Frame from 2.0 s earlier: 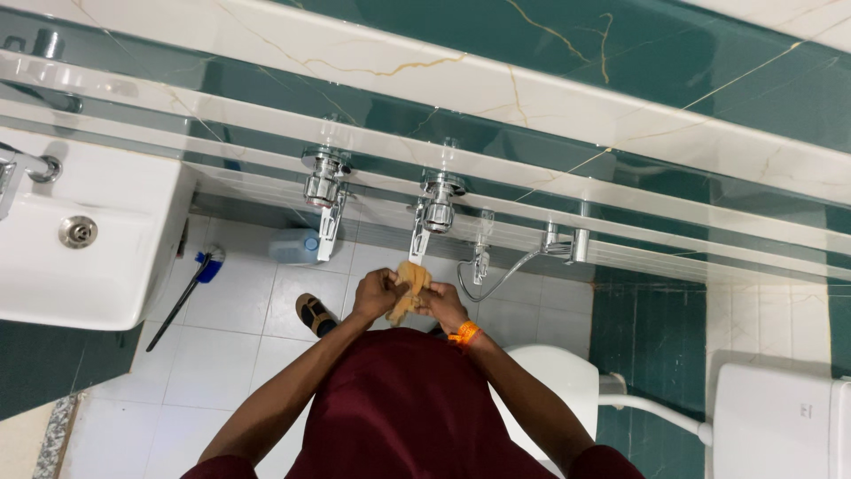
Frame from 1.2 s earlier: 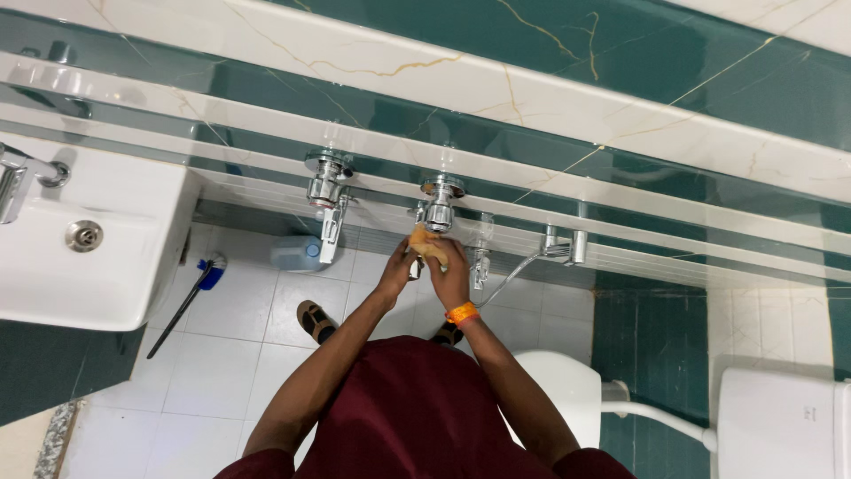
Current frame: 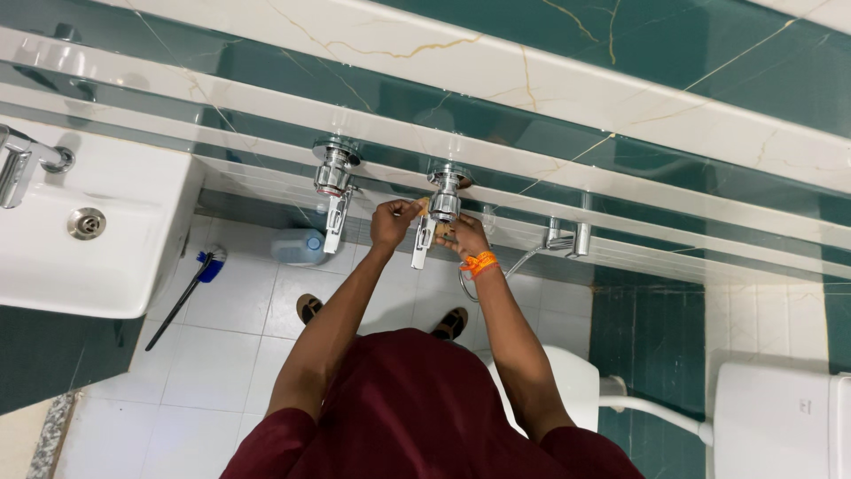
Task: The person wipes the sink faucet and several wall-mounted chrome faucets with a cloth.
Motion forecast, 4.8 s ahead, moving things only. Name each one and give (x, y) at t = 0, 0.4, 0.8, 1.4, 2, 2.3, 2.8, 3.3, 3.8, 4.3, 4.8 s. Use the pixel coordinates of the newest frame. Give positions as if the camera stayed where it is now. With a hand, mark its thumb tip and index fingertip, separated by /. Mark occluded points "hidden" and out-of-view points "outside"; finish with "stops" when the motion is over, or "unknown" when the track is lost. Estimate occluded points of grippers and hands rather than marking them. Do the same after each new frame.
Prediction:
tan cleaning cloth: (432, 220) (441, 236) (423, 216) (428, 243) (442, 247) (437, 263) (404, 300) (407, 208) (416, 258) (390, 215) (404, 281)
left hand: (422, 204)/(416, 216) (422, 233)/(425, 238) (419, 244)/(424, 234) (413, 252)/(418, 241) (428, 246)/(410, 224) (428, 242)/(413, 212) (404, 281)/(396, 268) (411, 215)/(399, 205) (395, 243)/(405, 238) (393, 234)/(393, 225) (407, 260)/(411, 259)
right hand: (451, 220)/(445, 216) (450, 237)/(454, 230) (426, 228)/(433, 218) (440, 229)/(448, 215) (446, 237)/(449, 224) (444, 248)/(441, 239) (419, 282)/(406, 283) (424, 281)/(419, 281) (435, 281)/(429, 282) (440, 281)/(433, 283) (469, 265)/(459, 259)

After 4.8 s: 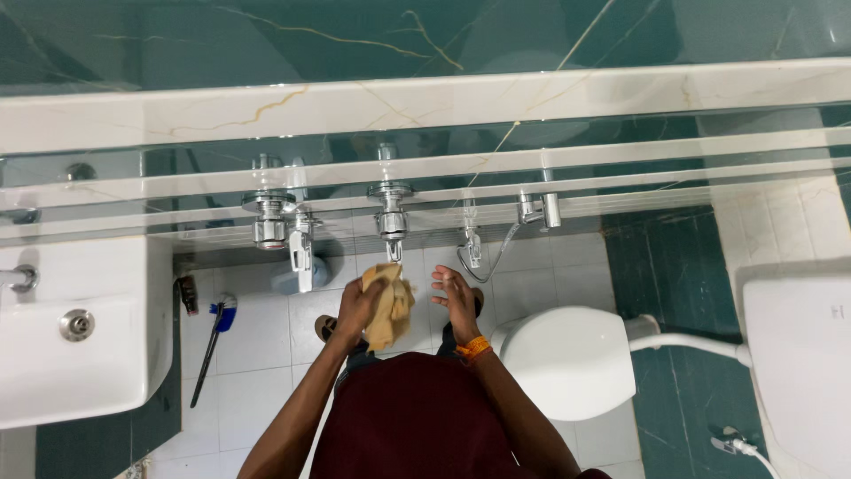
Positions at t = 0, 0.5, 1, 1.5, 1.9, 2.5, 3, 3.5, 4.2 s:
tan cleaning cloth: (386, 303) (498, 276) (550, 184) (538, 186) (536, 196) (497, 232) (507, 229) (622, 204) (481, 218)
left hand: (382, 283)/(389, 279) (487, 257)/(478, 252) (523, 216)/(521, 191) (514, 208)/(510, 194) (514, 209)/(510, 190) (495, 210)/(493, 192) (473, 224)/(475, 213) (480, 262)/(483, 255) (444, 279)/(446, 273)
right hand: (447, 273)/(437, 268) (494, 279)/(492, 261) (554, 201)/(559, 182) (546, 198)/(547, 184) (537, 202)/(531, 195) (503, 215)/(499, 214) (519, 222)/(509, 217) (609, 217)/(617, 204) (492, 221)/(493, 213)

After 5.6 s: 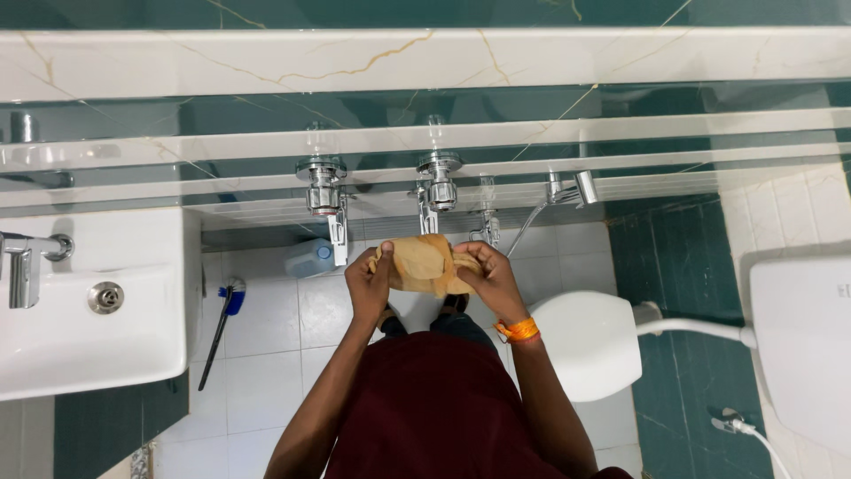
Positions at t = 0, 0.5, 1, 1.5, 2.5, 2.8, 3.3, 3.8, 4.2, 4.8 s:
tan cleaning cloth: (425, 265) (425, 260) (418, 247) (434, 263) (489, 230) (439, 258) (415, 268) (429, 270) (436, 263) (436, 257)
left hand: (391, 246)/(390, 273) (426, 256)/(421, 231) (411, 252)/(410, 237) (416, 236)/(412, 237) (448, 260)/(453, 240) (421, 254)/(416, 230) (392, 277)/(347, 266) (402, 287)/(393, 291) (410, 262)/(401, 271) (426, 258)/(432, 253)
right hand: (455, 270)/(453, 247) (452, 255)/(445, 241) (473, 230)/(466, 224) (461, 240)/(449, 237) (553, 181)/(512, 187) (515, 246)/(466, 238) (469, 277)/(460, 256) (462, 263)/(460, 250) (459, 239)/(460, 231) (463, 271)/(449, 232)

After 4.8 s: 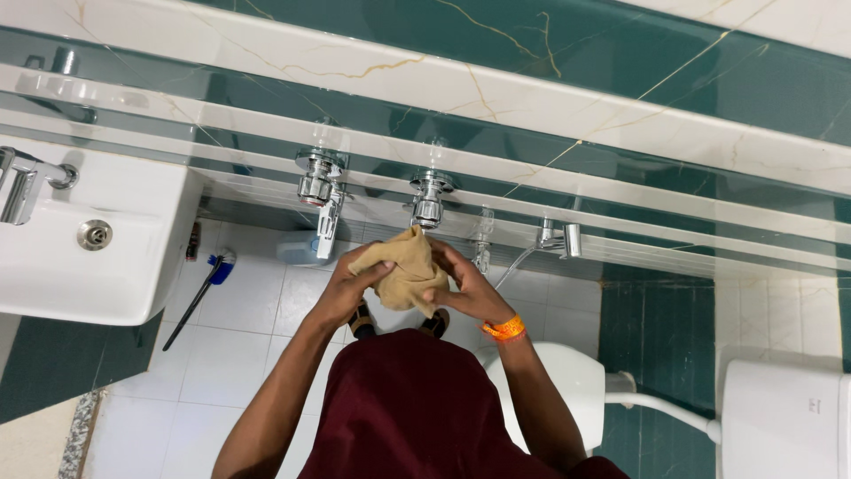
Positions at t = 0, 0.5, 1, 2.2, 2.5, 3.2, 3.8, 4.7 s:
tan cleaning cloth: (406, 269) (430, 292) (457, 280) (404, 277) (469, 247) (445, 213) (467, 219) (440, 256)
left hand: (395, 267)/(403, 264) (403, 277)/(399, 265) (431, 287)/(431, 266) (405, 267)/(415, 256) (404, 250)/(403, 229) (404, 214)/(397, 186) (416, 232)/(424, 201) (393, 261)/(380, 233)
right hand: (427, 289)/(425, 249) (446, 298)/(440, 276) (473, 296)/(468, 285) (411, 275)/(418, 268) (470, 248)/(485, 239) (435, 234)/(435, 212) (473, 227)/(472, 211) (452, 243)/(439, 235)

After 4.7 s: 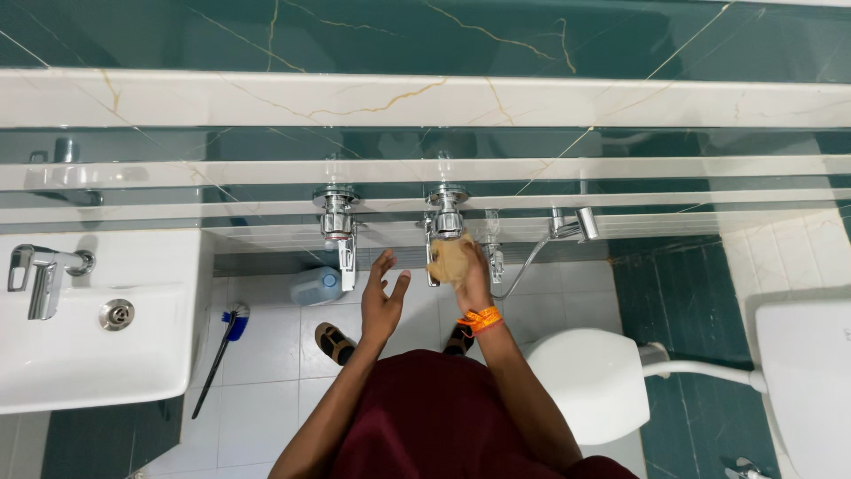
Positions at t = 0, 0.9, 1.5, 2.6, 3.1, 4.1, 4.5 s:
tan cleaning cloth: (449, 259) (426, 212) (409, 217) (444, 250) (478, 245) (470, 253) (457, 217)
left hand: (407, 274)/(387, 249) (401, 287)/(405, 273) (398, 255)/(390, 232) (419, 241)/(413, 207) (448, 234)/(426, 201) (452, 217)/(455, 215) (442, 213)/(450, 211)
right hand: (459, 244)/(444, 239) (419, 250)/(420, 236) (431, 221)/(411, 211) (438, 261)/(438, 246) (476, 249)/(483, 234) (485, 244)/(477, 234) (456, 232)/(454, 214)

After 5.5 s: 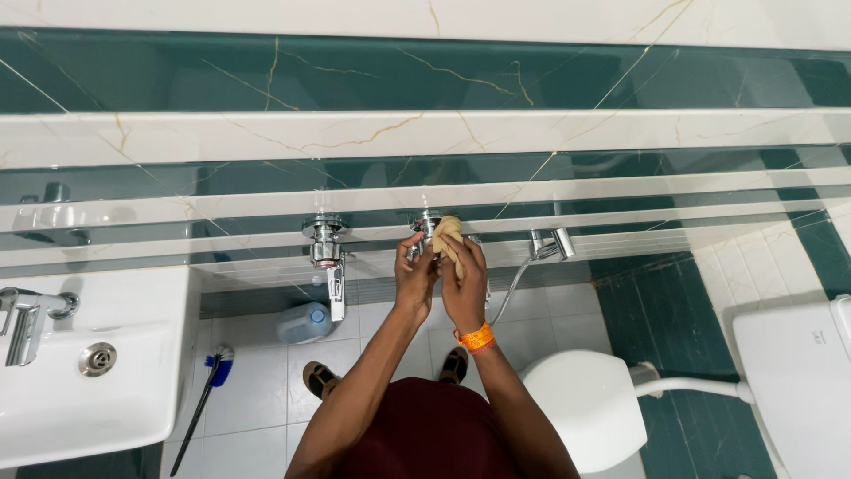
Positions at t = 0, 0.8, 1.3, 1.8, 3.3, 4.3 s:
tan cleaning cloth: (448, 238) (457, 245) (447, 269) (439, 237) (423, 284) (425, 268)
left hand: (431, 244)/(423, 233) (427, 256)/(420, 232) (434, 264)/(427, 248) (445, 281)/(430, 261) (351, 262)/(329, 240) (341, 257)/(319, 239)
right hand: (447, 257)/(444, 236) (458, 252)/(454, 237) (451, 255)/(436, 257) (434, 259)/(434, 240) (426, 296)/(422, 285) (421, 269)/(424, 260)

